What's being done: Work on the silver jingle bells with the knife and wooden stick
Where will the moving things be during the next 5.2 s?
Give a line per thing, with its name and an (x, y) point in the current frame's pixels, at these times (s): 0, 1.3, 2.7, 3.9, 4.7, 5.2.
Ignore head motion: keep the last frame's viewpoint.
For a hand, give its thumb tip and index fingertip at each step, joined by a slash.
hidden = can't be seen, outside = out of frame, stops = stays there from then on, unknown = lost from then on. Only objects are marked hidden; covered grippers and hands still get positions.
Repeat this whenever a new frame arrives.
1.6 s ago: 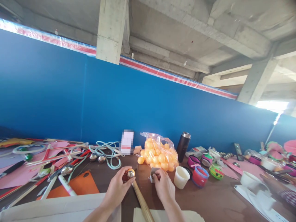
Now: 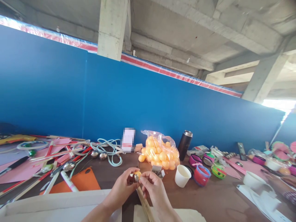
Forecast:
silver bell with orange ball: (137, 176) (138, 179) (139, 184) (121, 164) stops
wooden-handled hammer: (143, 201) (143, 201) (143, 201) (137, 187) (134, 180) (132, 181)
small metal tack: (140, 178) (141, 179) (141, 184) hidden hidden hidden
left hand: (139, 183)/(139, 171) (138, 186)/(141, 173) (137, 192)/(141, 179) (124, 166)/(121, 161) stops
right hand: (141, 176)/(141, 180) (143, 178)/(144, 183) (143, 182)/(145, 185) (147, 199)/(147, 198) (144, 195)/(143, 190) (142, 195)/(142, 193)

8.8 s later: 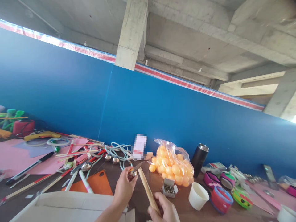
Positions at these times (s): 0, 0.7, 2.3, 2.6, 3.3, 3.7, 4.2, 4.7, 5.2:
silver bell with orange ball: (133, 173) (132, 174) (134, 176) (135, 176) (134, 176) (134, 177) (137, 178) stops
wooden-handled hammer: (148, 189) (146, 191) hidden hidden hidden (145, 193) (145, 196) stops
left hand: (137, 174)/(133, 169) (135, 176)/(133, 169) (137, 177)/(135, 171) (136, 179)/(136, 172) (136, 181)/(136, 174) (136, 182)/(136, 176) stops

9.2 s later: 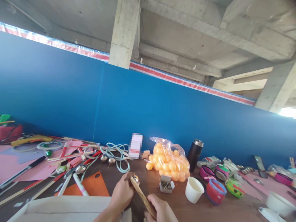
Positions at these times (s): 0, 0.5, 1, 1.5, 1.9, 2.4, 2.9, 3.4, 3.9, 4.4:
silver bell with orange ball: (136, 179) (136, 179) (136, 179) (136, 179) (136, 180) (136, 180) (136, 180) (136, 180) (131, 173) (131, 171)
wooden-handled hammer: (142, 196) (143, 197) (143, 196) (143, 197) (143, 197) (144, 197) (144, 197) (143, 197) (150, 186) (146, 189)
left hand: (135, 181)/(135, 176) (135, 181)/(135, 176) (135, 181)/(135, 176) (135, 181)/(135, 176) (135, 183)/(135, 177) (136, 183)/(136, 177) (136, 183)/(136, 177) (135, 182)/(135, 176) (133, 175)/(131, 169) (134, 173)/(131, 168)
right hand: (151, 216)/(148, 209) (151, 217)/(148, 209) (151, 216)/(149, 210) (152, 216)/(149, 210) (151, 216)/(149, 210) (151, 216)/(150, 211) (152, 217)/(149, 210) (150, 215)/(149, 210) (152, 196)/(150, 201) (150, 198)/(152, 207)

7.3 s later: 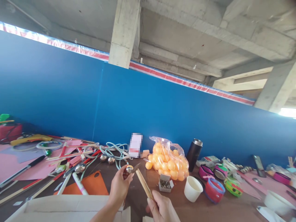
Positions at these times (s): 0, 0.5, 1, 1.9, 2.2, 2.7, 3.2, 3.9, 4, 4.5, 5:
silver bell with orange ball: (129, 169) (128, 168) (129, 169) (132, 171) (133, 171) (134, 172) (135, 172) (144, 182) (145, 182) (147, 185) (147, 187)
wooden-handled hammer: (146, 187) (148, 191) (153, 205) stops
small metal tack: hidden hidden hidden hidden hidden hidden (162, 177) (151, 186) stops
left hand: (135, 172)/(130, 166) (132, 170)/(128, 165) (132, 171)/(128, 165) (135, 174)/(132, 167) (135, 174)/(132, 167) (135, 175)/(133, 167) (136, 176)/(134, 168) (146, 187)/(145, 176) (147, 187)/(146, 176) (148, 192)/(147, 179) (147, 195)/(150, 183)
right hand: (149, 196)/(151, 207) (154, 202)/(152, 204) (166, 184)/(164, 187) (166, 182)/(165, 186) (167, 182)/(165, 186) (166, 181)/(165, 185) (163, 179)/(163, 182) (154, 184)/(152, 189) (154, 183)/(152, 190) (153, 186)/(150, 189) (154, 186)/(153, 191)

